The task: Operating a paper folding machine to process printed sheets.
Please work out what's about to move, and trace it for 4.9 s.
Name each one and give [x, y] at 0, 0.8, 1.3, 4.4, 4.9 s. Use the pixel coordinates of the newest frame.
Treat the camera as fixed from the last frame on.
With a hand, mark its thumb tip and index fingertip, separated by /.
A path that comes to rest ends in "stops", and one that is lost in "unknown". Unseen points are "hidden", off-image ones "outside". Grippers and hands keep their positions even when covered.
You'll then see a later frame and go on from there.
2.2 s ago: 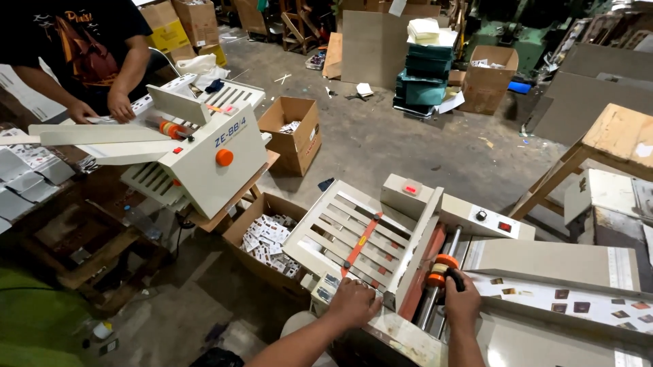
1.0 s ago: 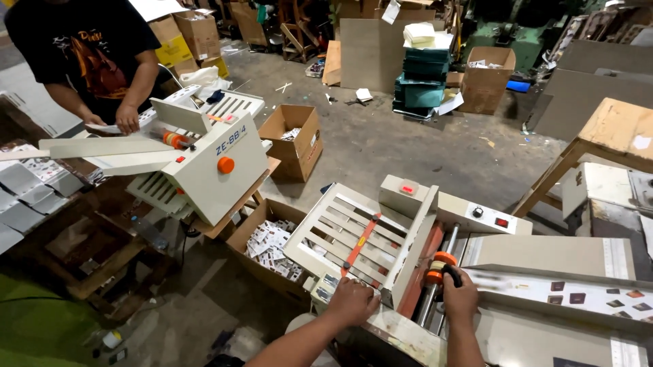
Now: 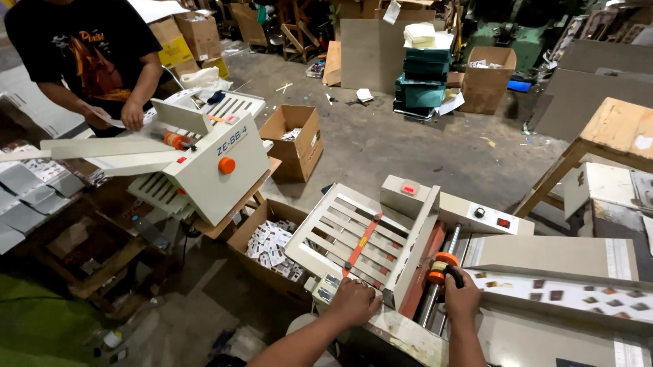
right hand: [450, 277]/[454, 268] [462, 280]/[465, 274] [457, 277]/[459, 271] [461, 301]/[459, 293] [465, 304]/[459, 295]

